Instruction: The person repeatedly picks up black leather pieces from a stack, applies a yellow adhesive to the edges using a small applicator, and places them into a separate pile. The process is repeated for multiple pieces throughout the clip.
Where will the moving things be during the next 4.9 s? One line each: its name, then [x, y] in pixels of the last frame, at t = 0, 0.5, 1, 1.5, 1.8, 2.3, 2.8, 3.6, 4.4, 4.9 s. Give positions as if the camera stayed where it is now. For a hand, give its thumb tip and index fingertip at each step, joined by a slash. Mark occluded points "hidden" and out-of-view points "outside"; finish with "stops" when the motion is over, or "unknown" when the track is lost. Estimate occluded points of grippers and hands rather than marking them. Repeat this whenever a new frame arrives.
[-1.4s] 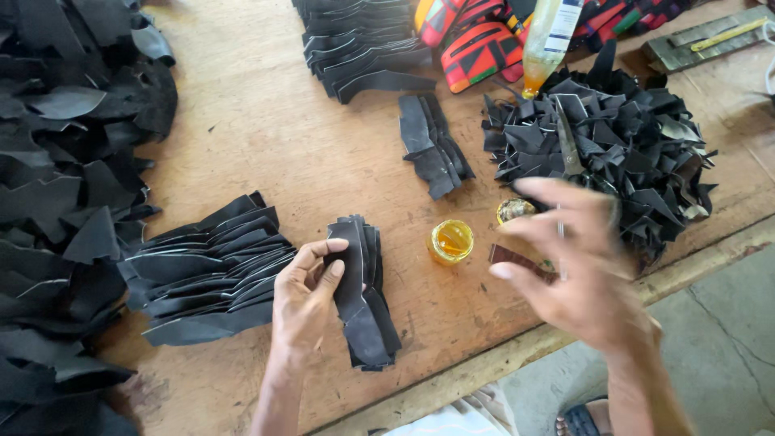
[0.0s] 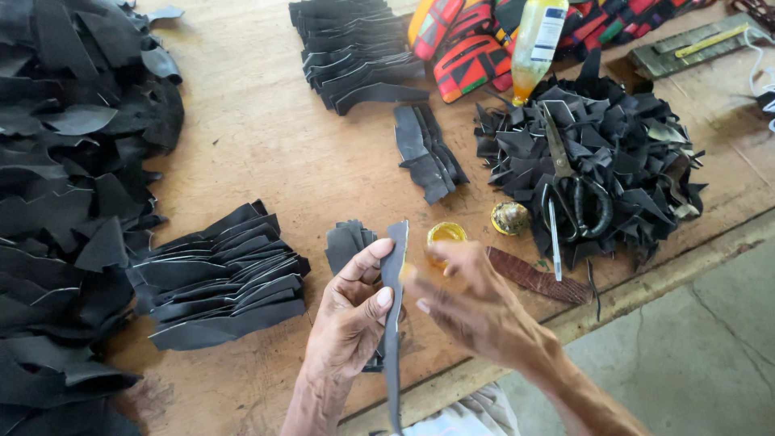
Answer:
black leather strip: [394, 317] [394, 315] [394, 322] [399, 331] [394, 329] [373, 297] [374, 280] [389, 272] [382, 248] [379, 243]
left hand: [389, 294]/[389, 247] [387, 286]/[383, 239] [389, 291]/[389, 244] [395, 306]/[397, 256] [391, 304]/[393, 255] [364, 282]/[364, 256] [365, 298]/[362, 262] [385, 307]/[382, 250] [387, 300]/[374, 221] [384, 295]/[370, 219]
right hand: [425, 309]/[405, 285] [432, 308]/[407, 306] [443, 311]/[407, 314] [437, 286]/[417, 257] [427, 284]/[416, 244] [463, 286]/[460, 242] [456, 279]/[447, 249] [419, 369]/[406, 279] [424, 321]/[412, 298] [427, 320]/[400, 309]

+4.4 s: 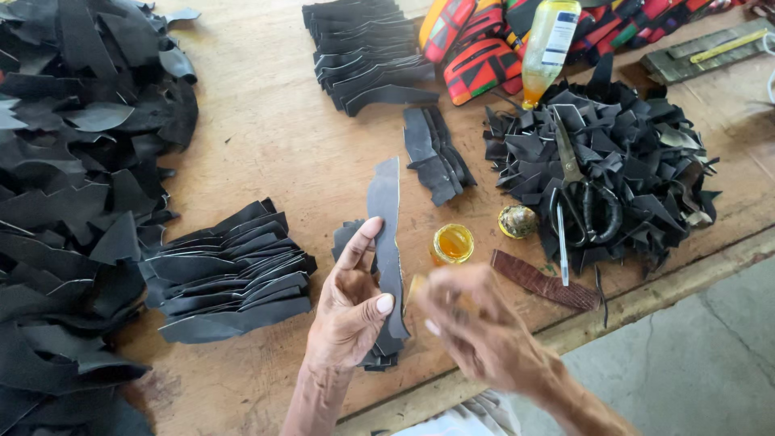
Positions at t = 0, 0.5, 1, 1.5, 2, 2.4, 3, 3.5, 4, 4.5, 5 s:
black leather strip: [387, 248] [386, 243] [391, 255] [392, 255] [382, 250] [398, 265] [351, 231] [401, 176] [417, 164] [418, 156] [418, 156]
left hand: [392, 300]/[380, 221] [389, 295]/[377, 220] [390, 299]/[384, 228] [392, 299]/[385, 228] [387, 285]/[373, 221] [398, 308]/[393, 236] [327, 242]/[345, 228] [393, 178]/[390, 153] [411, 174]/[408, 144] [348, 254]/[332, 221] [353, 261]/[331, 233]
right hand: [428, 323]/[416, 299] [432, 322]/[405, 310] [422, 306]/[406, 277] [422, 324]/[403, 304] [425, 359]/[400, 353] [428, 290]/[410, 261] [512, 262]/[541, 219] [484, 295]/[496, 257] [477, 305]/[491, 262] [484, 314]/[478, 257] [454, 291]/[454, 257]

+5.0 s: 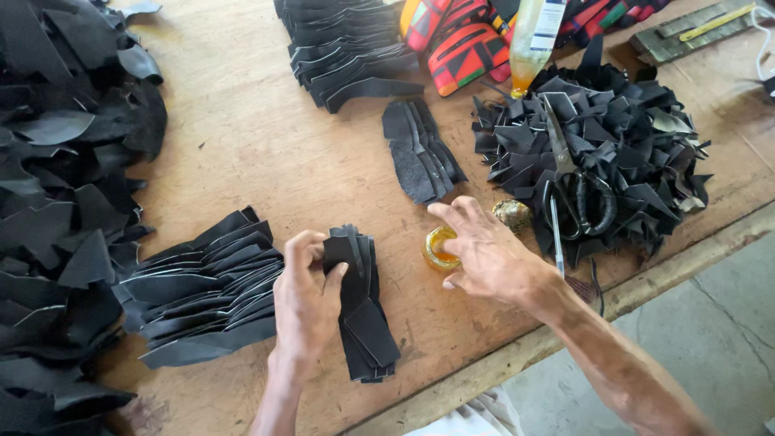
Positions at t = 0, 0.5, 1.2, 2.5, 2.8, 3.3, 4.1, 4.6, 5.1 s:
black leather strip: [357, 302] [352, 326] [384, 351] [383, 336] [382, 337] [394, 345] [378, 296] [383, 290] [367, 267]
left hand: [345, 265]/[320, 238] [347, 284]/[336, 243] [384, 310]/[383, 263] [383, 302]/[371, 234] [382, 303]/[371, 236] [394, 328]/[388, 252] [373, 295]/[366, 255] [384, 323]/[370, 248] [378, 302]/[356, 222]
right hand: [450, 289]/[448, 254] [485, 296]/[482, 265] [408, 348]/[406, 249] [431, 312]/[412, 296] [440, 303]/[403, 301] [417, 279]/[410, 239] [418, 346]/[399, 319] [420, 334]/[405, 286] [417, 339]/[392, 331]

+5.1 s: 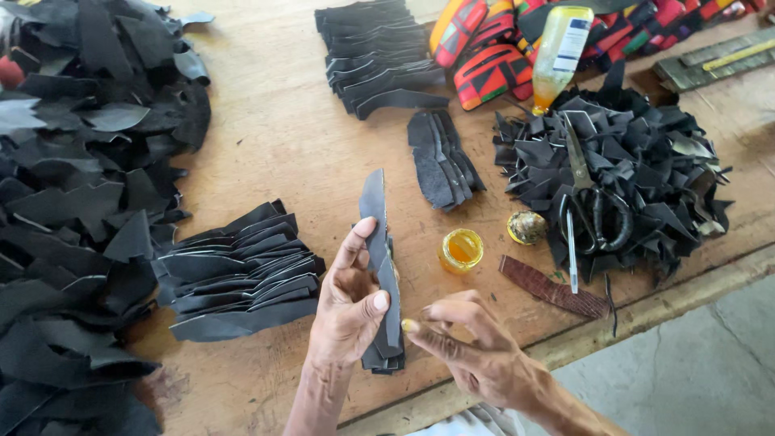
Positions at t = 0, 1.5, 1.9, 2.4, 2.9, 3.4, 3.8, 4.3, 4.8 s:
black leather strip: [383, 260] [367, 234] [373, 199] [410, 173] [419, 167] [425, 162] stops
black leather strip: hidden [373, 303] [373, 303] [373, 303] [373, 303] [373, 303] [373, 295] [370, 318] [400, 351]
left hand: [390, 297]/[374, 221] [370, 262]/[323, 196] [371, 197]/[381, 177] [404, 179]/[398, 148] [416, 172]/[403, 135] [367, 269]/[343, 219] [367, 261]/[344, 230] [365, 284]/[359, 242] [402, 323]/[405, 275]
right hand: [425, 339]/[402, 325] [438, 367]/[425, 349] [468, 340]/[466, 303] [469, 335]/[469, 296] [470, 336]/[470, 295] [472, 309]/[461, 257] [469, 290]/[455, 253] [517, 305]/[541, 252] [427, 359]/[433, 266]

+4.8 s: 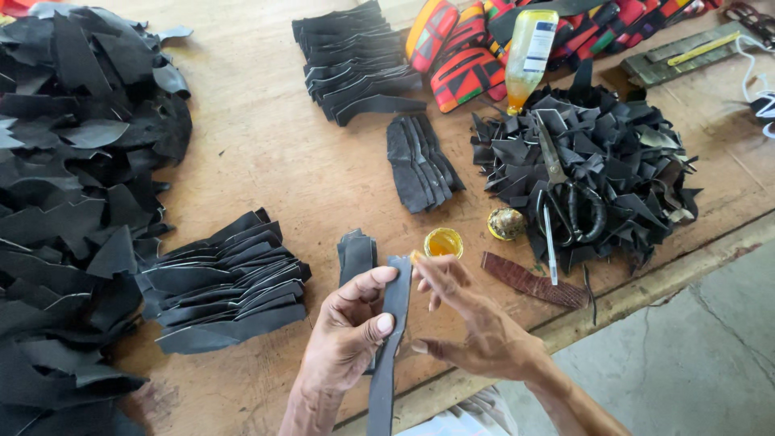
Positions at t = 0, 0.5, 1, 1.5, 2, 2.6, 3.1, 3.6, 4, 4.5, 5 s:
black leather strip: [386, 349] [382, 339] [380, 336] [384, 335] [389, 340] [388, 306] [373, 289] [355, 276] [362, 279] [366, 270] [363, 260]
left hand: [389, 322]/[391, 275] [383, 323]/[382, 260] [381, 315]/[375, 247] [383, 314]/[375, 246] [388, 327]/[381, 256] [379, 312]/[377, 257] [374, 314]/[363, 234] [358, 295]/[348, 263] [371, 306]/[362, 274] [371, 307]/[363, 260] [370, 296]/[354, 247]
right hand: [416, 356]/[417, 264] [416, 342]/[403, 294] [425, 323]/[405, 307] [425, 321]/[409, 295] [404, 307]/[394, 269] [413, 340]/[395, 292] [412, 347]/[393, 321] [464, 307]/[451, 267] [458, 273]/[464, 249] [404, 373]/[389, 301] [408, 345]/[396, 300]

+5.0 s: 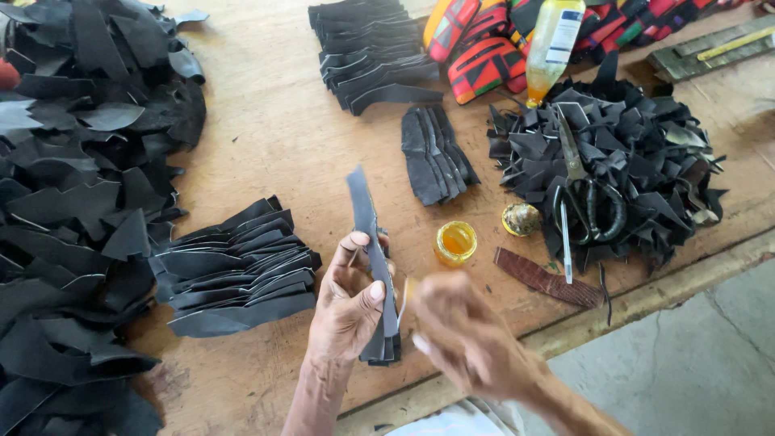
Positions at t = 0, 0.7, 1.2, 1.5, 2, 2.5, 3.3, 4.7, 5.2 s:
black leather strip: [375, 252] [375, 254] [382, 261] [377, 251] [390, 270] [381, 280] [403, 166] [410, 161] [410, 161]
left hand: [381, 288]/[365, 238] [380, 287]/[368, 228] [386, 302]/[375, 237] [382, 290]/[369, 227] [389, 315]/[385, 246] [380, 291]/[366, 243] [396, 169]/[390, 151] [379, 285]/[358, 256] [369, 275]/[353, 255]
right hand: [416, 339]/[407, 293] [426, 355]/[401, 329] [411, 312]/[403, 277] [418, 336]/[397, 296] [421, 308]/[406, 272] [477, 260]/[497, 210] [475, 311]/[480, 274] [469, 279]/[452, 246] [480, 286]/[458, 238]

